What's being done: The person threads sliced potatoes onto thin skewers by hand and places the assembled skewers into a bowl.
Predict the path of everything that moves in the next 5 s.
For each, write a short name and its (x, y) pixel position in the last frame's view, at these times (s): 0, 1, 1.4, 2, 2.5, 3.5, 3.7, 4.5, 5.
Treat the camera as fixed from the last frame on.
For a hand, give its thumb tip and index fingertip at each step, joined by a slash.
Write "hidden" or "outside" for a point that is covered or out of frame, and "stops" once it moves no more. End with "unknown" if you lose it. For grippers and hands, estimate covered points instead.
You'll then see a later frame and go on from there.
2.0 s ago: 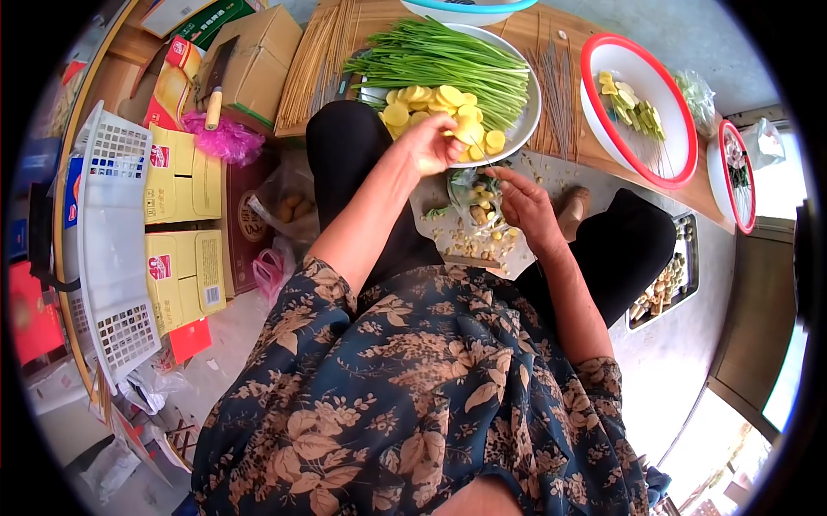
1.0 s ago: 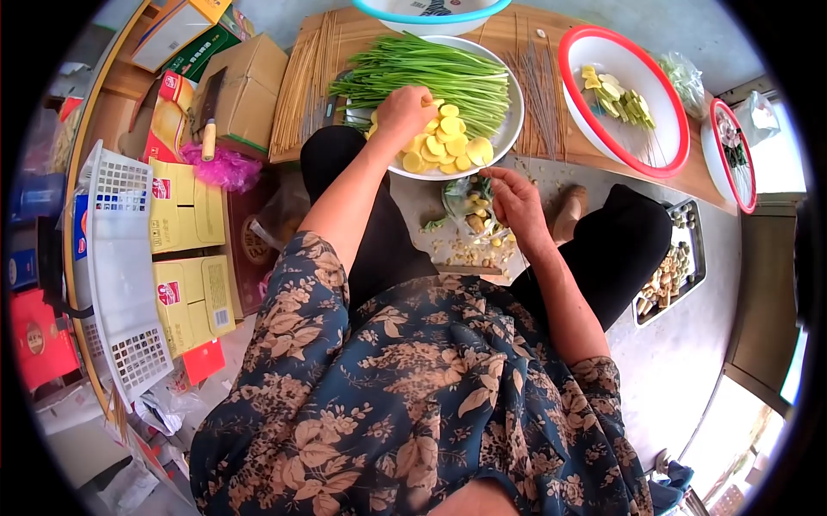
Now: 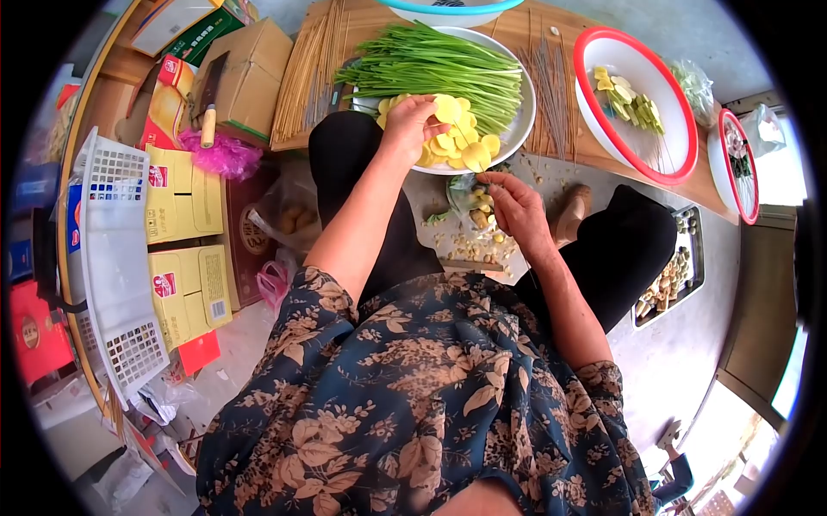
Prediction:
thin metal skewer: (477, 160) (479, 160) (481, 163) (493, 162) (499, 160) (497, 161) (500, 159) (509, 163) (546, 153)
round potato slice: (477, 156) (477, 154) (479, 156) (490, 159) (496, 155) (493, 149) (496, 149) (508, 157) (545, 148)
round potato slice: (446, 110) (459, 122) (459, 124) (465, 127) (468, 126) (480, 121) (485, 120) (498, 132) (542, 122)
left hand: (436, 104)/(438, 99) (450, 112)/(454, 110) (447, 113)/(452, 114) (453, 117)/(460, 116) (452, 116)/(464, 119) (472, 115)/(475, 108) (477, 113)/(480, 106) (491, 122)/(494, 121) (477, 130)/(479, 120)
right hand: (494, 187)/(479, 182) (493, 186)/(483, 176) (498, 192)/(485, 178) (514, 194)/(501, 180) (521, 189)/(508, 175) (507, 187)/(495, 184) (510, 185)/(497, 184) (518, 178)/(505, 180) (549, 169)/(536, 167)

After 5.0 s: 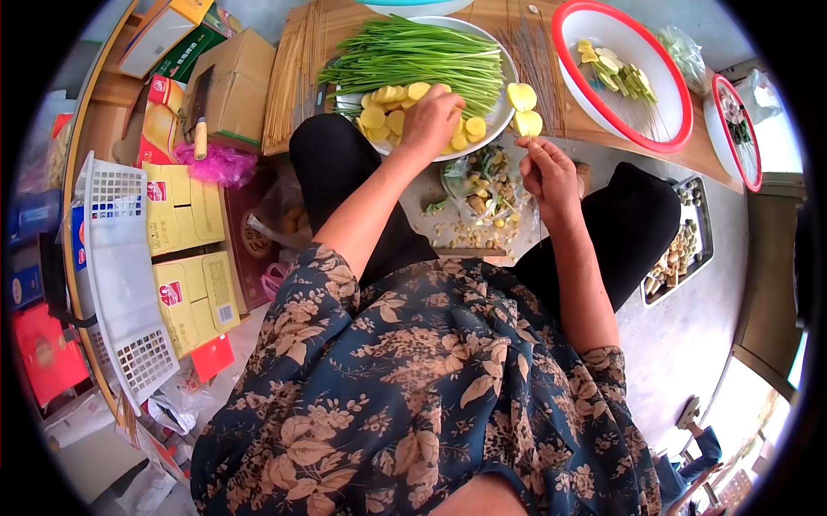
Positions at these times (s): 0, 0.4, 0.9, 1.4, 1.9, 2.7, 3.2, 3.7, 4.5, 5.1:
thin metal skewer: (529, 128) (533, 128) (479, 149) stops
round potato slice: (527, 123) (534, 124) (482, 151) stops
round potato slice: (521, 97) (527, 98) (466, 130) stops
left hand: (459, 113)/(459, 104) (472, 125)/(472, 116) (433, 96)/(432, 89) (432, 97)/(432, 92) (439, 99)/(437, 94) (430, 94)/(432, 93) stops
right hand: (533, 144)/(520, 143) (534, 147)/(521, 147) (494, 170)/(486, 179) (493, 170)/(483, 178) (490, 170)/(481, 178) (490, 170)/(482, 176) (496, 170)/(489, 171) (493, 171)/(486, 173) stops

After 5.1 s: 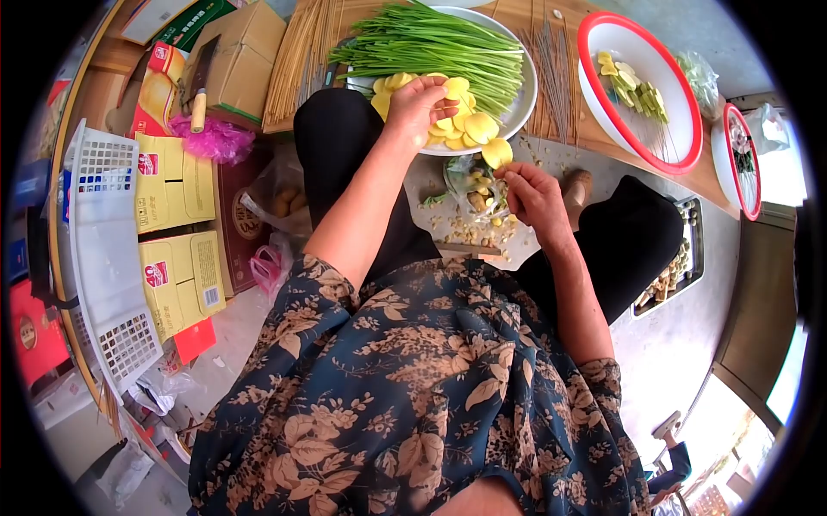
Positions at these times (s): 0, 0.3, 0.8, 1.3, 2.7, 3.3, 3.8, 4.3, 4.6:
round potato slice: (455, 88) (461, 94) (454, 86) (459, 90) (475, 101) (466, 104) (460, 95) stops
left hand: (445, 89)/(447, 84) (451, 90)/(454, 88) (445, 90)/(444, 86) (454, 93)/(451, 89) (466, 98)/(468, 99) (455, 99)/(456, 106) (447, 88)/(449, 95) (452, 93)/(458, 98) (453, 93)/(455, 101)

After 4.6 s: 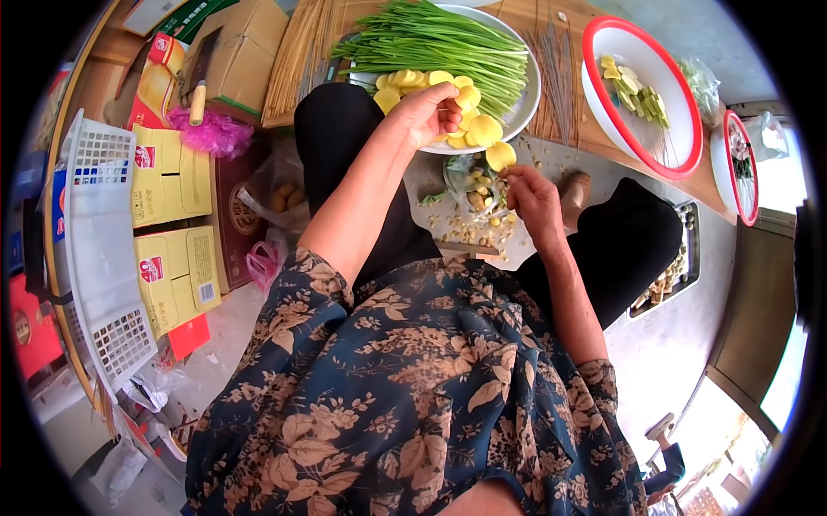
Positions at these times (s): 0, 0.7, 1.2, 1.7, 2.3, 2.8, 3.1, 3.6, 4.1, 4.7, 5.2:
thin metal skewer: (494, 146) (495, 137) (502, 120) (650, 90) (652, 94) hidden hidden hidden hidden hidden hidden
round potato slice: (500, 156) (501, 149) (506, 127) (650, 82) (648, 84) hidden hidden hidden hidden hidden hidden
round potato slice: (485, 130) (488, 123) (489, 99) (648, 66) (639, 70) hidden hidden hidden hidden hidden hidden
round potato slice: (468, 97) (477, 100) (476, 78) (646, 50) (630, 60) hidden hidden hidden hidden hidden hidden
thin metal skewer: hidden hidden hidden hidden hidden hidden hidden (569, 102) (544, 162) (581, 127) (559, 137)
left hand: (458, 91)/(460, 99) (468, 94)/(471, 99) (456, 83)/(465, 84) (463, 118)/(467, 117) (467, 131)/(470, 127) (478, 161)/(482, 158) (482, 164)/(487, 161) (484, 163)/(489, 161) (537, 124)/(541, 126) (514, 142)/(515, 142) (448, 83)/(441, 69)
right hand: (511, 180)/(503, 179) (510, 171)/(497, 172) (532, 179)/(524, 174) (652, 106)/(645, 103) (649, 98)/(647, 98) (573, 141)/(572, 145) (563, 123)/(562, 121) (564, 121)/(563, 124) (550, 164)/(552, 176) (570, 142)/(562, 144) (561, 147)/(548, 144)

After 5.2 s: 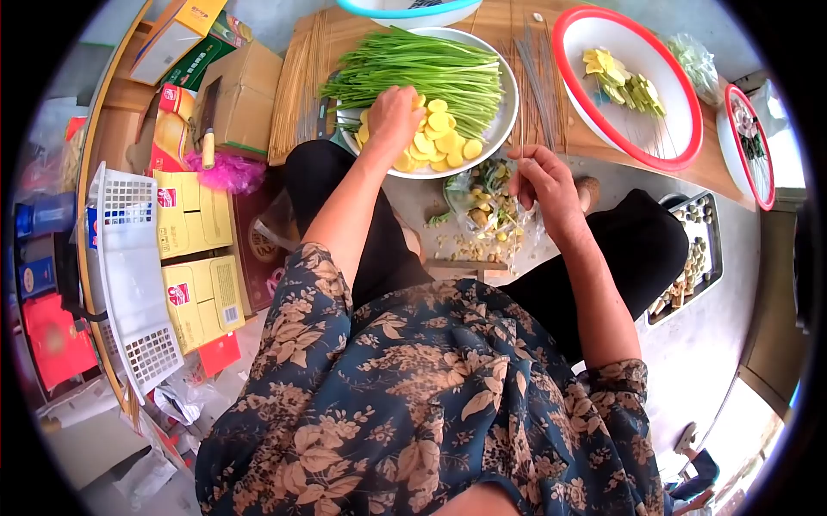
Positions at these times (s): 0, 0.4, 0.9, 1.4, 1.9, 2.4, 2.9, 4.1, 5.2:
thin metal skewer: (522, 148) (484, 194) (498, 204) (501, 204) (484, 156) (489, 160) (492, 171) (509, 203) (519, 207)
round potato slice: (416, 102) (421, 99) (444, 103) (449, 102) (437, 73) (443, 72) (442, 76) (457, 96) (452, 109)
left hand: (421, 109)/(412, 97) (416, 102)/(417, 100) (437, 106)/(438, 103) (441, 105)/(440, 101) (427, 79)/(423, 70) (434, 80)/(428, 70) (433, 83)/(428, 75) (451, 104)/(449, 98) (449, 119)/(448, 112)
right hand: (524, 159)/(511, 158) (485, 174)/(475, 178) (492, 179)/(478, 177) (495, 180)/(480, 176) (491, 178)/(484, 164) (493, 180)/(487, 165) (495, 185)/(486, 167) (497, 171)/(482, 161) (500, 170)/(480, 163)

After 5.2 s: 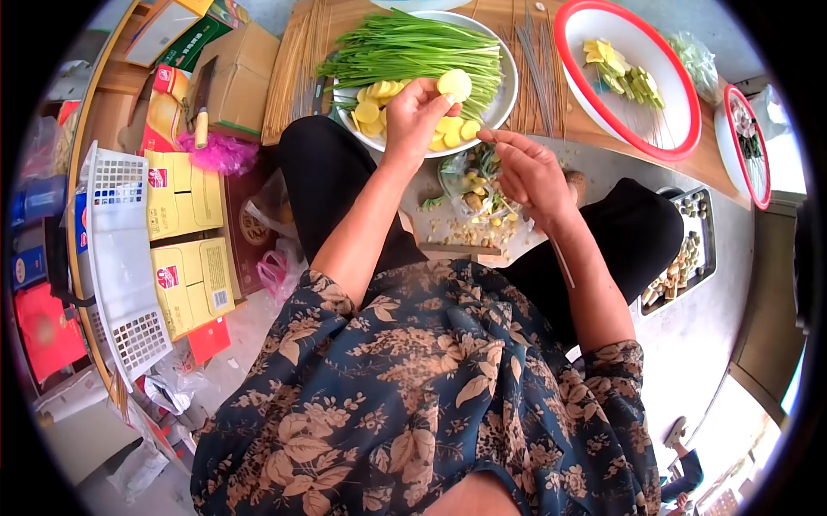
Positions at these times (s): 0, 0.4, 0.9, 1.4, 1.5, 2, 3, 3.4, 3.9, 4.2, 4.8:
thin metal skewer: (519, 184) (522, 182) (513, 192) (518, 203) (518, 203) (530, 205) (519, 187) (521, 187) (526, 185) (520, 192) (544, 190)
round potato slice: (454, 86) (464, 95) (466, 104) (474, 116) (473, 117) (468, 114) (464, 112) (465, 109) (478, 116) (465, 105) (516, 109)
left hand: (450, 96)/(449, 90) (460, 104)/(460, 95) (454, 97)/(455, 99) (464, 109)/(463, 113) (463, 110)/(462, 114) (454, 106)/(458, 110) (451, 103)/(459, 108) (452, 101)/(459, 107) (470, 106)/(475, 112) (457, 96)/(462, 102) (412, 98)/(410, 97)
right hand: (502, 147)/(481, 140) (504, 143)/(481, 137) (492, 155)/(479, 146) (490, 146)/(487, 135) (491, 149)/(486, 135) (494, 152)/(480, 134) (489, 156)/(476, 134) (490, 148)/(476, 131) (494, 131)/(493, 136) (492, 140)/(488, 147) (523, 126)/(517, 134)

